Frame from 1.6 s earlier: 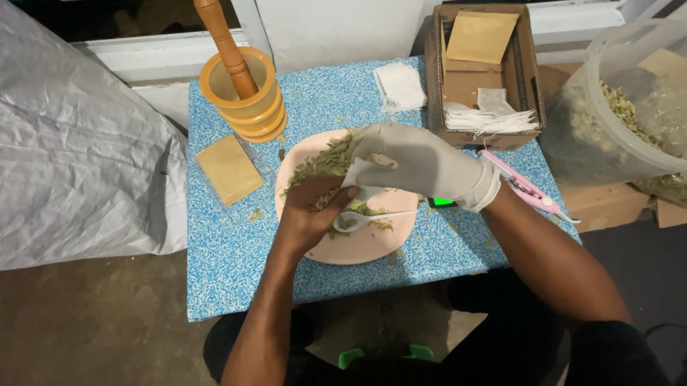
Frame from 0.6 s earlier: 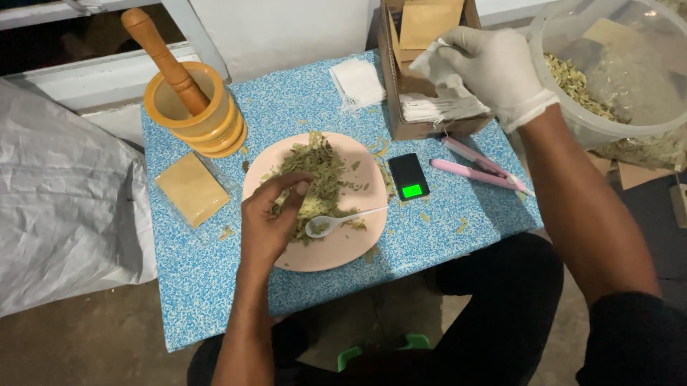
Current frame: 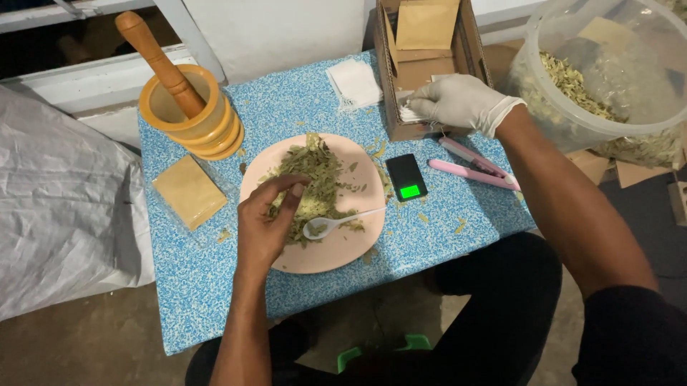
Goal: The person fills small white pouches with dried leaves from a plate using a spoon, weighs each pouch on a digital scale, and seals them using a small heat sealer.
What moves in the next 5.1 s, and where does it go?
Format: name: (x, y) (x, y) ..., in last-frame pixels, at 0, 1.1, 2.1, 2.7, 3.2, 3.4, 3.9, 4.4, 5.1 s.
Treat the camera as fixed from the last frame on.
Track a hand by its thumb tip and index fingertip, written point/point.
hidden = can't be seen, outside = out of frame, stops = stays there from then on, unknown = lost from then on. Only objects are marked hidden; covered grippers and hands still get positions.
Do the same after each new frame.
small white pouch: hidden hidden (355, 75) (351, 73) (348, 60) (344, 56) (358, 15) (299, 155) (316, 197)
left hand: (294, 184)/(306, 176) (266, 198)/(276, 186) (269, 195)/(273, 183) (269, 194)/(274, 182) (272, 192)/(275, 180) (274, 192)/(277, 180) (276, 193)/(281, 182) (283, 195)/(272, 166) (305, 196)/(298, 189)
right hand: (412, 106)/(412, 105) (361, 71)/(356, 77) (373, 63)/(360, 64) (366, 75)/(367, 79) (366, 70)/(363, 67) (366, 63)/(368, 62) (370, 27)/(377, 38) (313, 155)/(312, 153) (320, 191)/(322, 196)

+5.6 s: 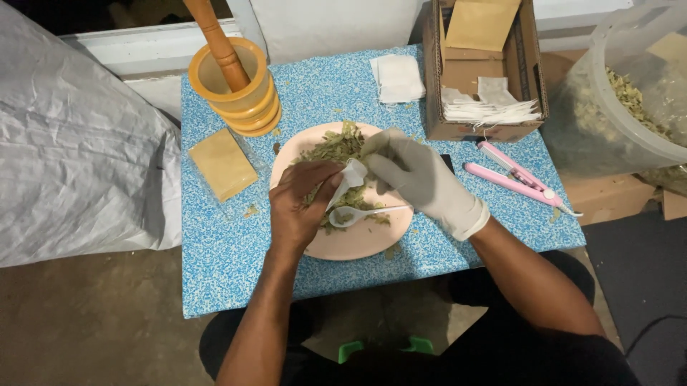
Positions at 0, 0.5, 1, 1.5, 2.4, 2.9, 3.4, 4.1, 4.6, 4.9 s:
small white pouch: (352, 176) (341, 184) (341, 195) (336, 203) (303, 186) (318, 193) (329, 201) (314, 191) (307, 185) (305, 185)
white plastic spoon: (361, 213) (361, 213) (361, 213) (361, 213) (360, 213) (380, 166) (363, 175) (392, 183) (393, 205) (375, 191)
left hand: (339, 172)/(339, 163) (351, 189)/(342, 160) (354, 203)/(345, 168) (358, 223)/(350, 171) (317, 199)/(308, 171) (329, 211)/(320, 173) (338, 217)/(331, 179) (325, 209)/(314, 169) (321, 202)/(309, 162) (319, 203)/(306, 162)
right hand: (370, 159)/(361, 158) (360, 175)/(356, 169) (361, 178)/(353, 174) (350, 199)/(346, 195) (384, 209)/(391, 205) (411, 154)/(417, 154) (441, 128)/(420, 159) (408, 155)/(427, 155) (410, 183)/(408, 190) (396, 180)/(393, 177)

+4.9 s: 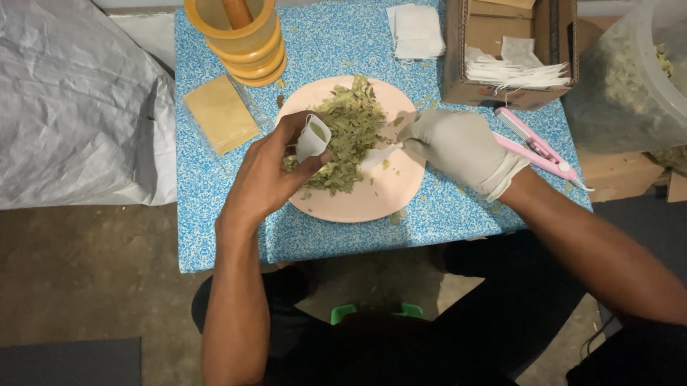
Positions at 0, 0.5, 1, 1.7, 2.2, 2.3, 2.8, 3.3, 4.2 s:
small white pouch: (313, 138) (314, 142) (334, 153) (337, 159) (335, 153) (336, 153) (340, 150) (346, 160) (335, 145)
white plastic spoon: (383, 153) (381, 143) (402, 114) (377, 133) (368, 121) (369, 121) (391, 113) (375, 114) (384, 152)
left hand: (327, 158)/(315, 113) (329, 161)/(315, 118) (343, 175)/(334, 133) (350, 177)/(340, 136) (348, 169)/(339, 131) (348, 169)/(342, 130) (348, 170)/(338, 126) (355, 177)/(352, 139) (345, 165)/(338, 124)
right hand: (407, 142)/(404, 140) (403, 137)/(401, 134) (435, 105)/(424, 98) (462, 87)/(437, 123) (444, 67)/(425, 103) (421, 60)/(440, 118) (435, 89)/(431, 91) (412, 105)/(404, 96) (410, 153)/(411, 149)

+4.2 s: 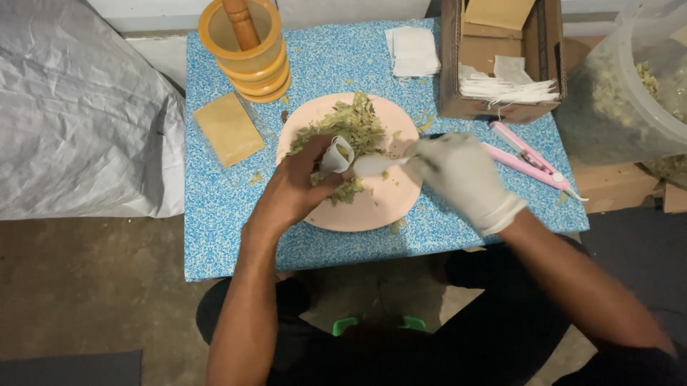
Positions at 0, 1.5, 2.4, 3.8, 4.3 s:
small white pouch: (337, 155) (339, 161) (312, 147) stops
white plastic spoon: (384, 163) (361, 185) (361, 185) (372, 187) (369, 192)
left hand: (347, 174)/(340, 136) (342, 180)/(340, 143) (325, 164)/(320, 142) (323, 166)/(315, 133) (322, 167)/(313, 133)
right hand: (409, 164)/(410, 160) (371, 147)/(370, 140) (364, 114)/(367, 98) (400, 169)/(399, 173) (394, 184)/(388, 178)

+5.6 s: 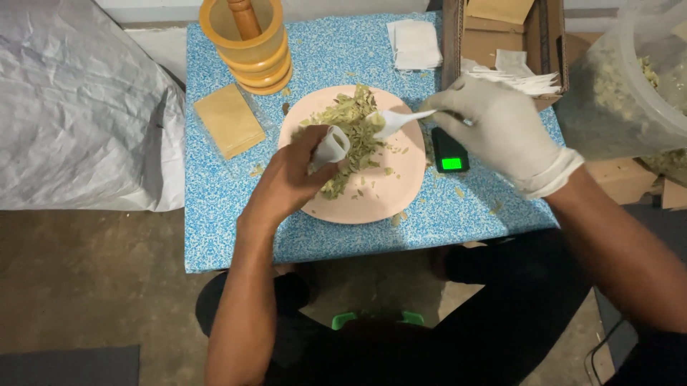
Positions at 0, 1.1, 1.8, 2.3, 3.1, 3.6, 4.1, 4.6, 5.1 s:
small white pouch: (332, 147) (344, 152) (346, 152) (351, 155) (353, 151) (335, 142) (342, 145) (343, 146) (337, 137)
white plastic spoon: (398, 120) (375, 119) (458, 44) (397, 97) (451, 53) (370, 159) (376, 168) stops
left hand: (337, 167)/(327, 132) (356, 169)/(347, 132) (357, 168)/(348, 133) (365, 169)/(354, 134) (365, 170)/(354, 134) (351, 161)/(339, 126) (352, 162)/(344, 128) (350, 166)/(343, 130) (351, 152)/(335, 120)
right hand: (439, 116)/(427, 109) (448, 80)/(427, 99) (416, 98)/(422, 85) (374, 121)/(374, 107) (412, 100)/(414, 85) (383, 171)/(392, 167) (364, 151)/(366, 132) (366, 139)/(369, 131) (365, 100)/(374, 100)

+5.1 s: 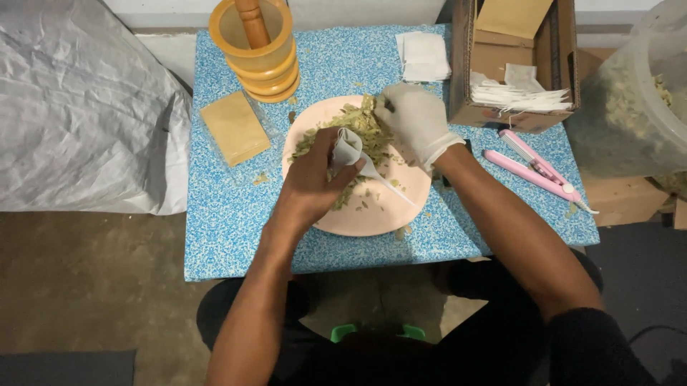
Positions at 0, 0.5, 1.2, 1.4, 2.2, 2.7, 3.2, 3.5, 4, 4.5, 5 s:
small white pouch: (347, 148) (338, 131) (374, 122) (379, 123) (378, 122) (413, 121) (463, 142) (466, 145) (466, 145) (466, 145) (456, 141)
left hand: (361, 163)/(345, 131) (352, 146)/(329, 116) (353, 140)/(361, 131) (363, 140)/(372, 123) (368, 142)/(360, 143) (380, 145)/(380, 125) (337, 125)/(335, 106) (334, 125)/(330, 104) (318, 119)/(319, 104) (306, 112)/(307, 98) (306, 114)/(312, 101)
right hand: (375, 110)/(384, 111) (356, 146)/(362, 133) (387, 128)/(383, 112) (385, 135)/(386, 128) (379, 133)/(376, 133) (430, 130)/(428, 118) (476, 141)/(470, 138) (493, 140)/(488, 131) (507, 114)/(504, 127) (496, 129)/(498, 145) (462, 154)/(471, 146)

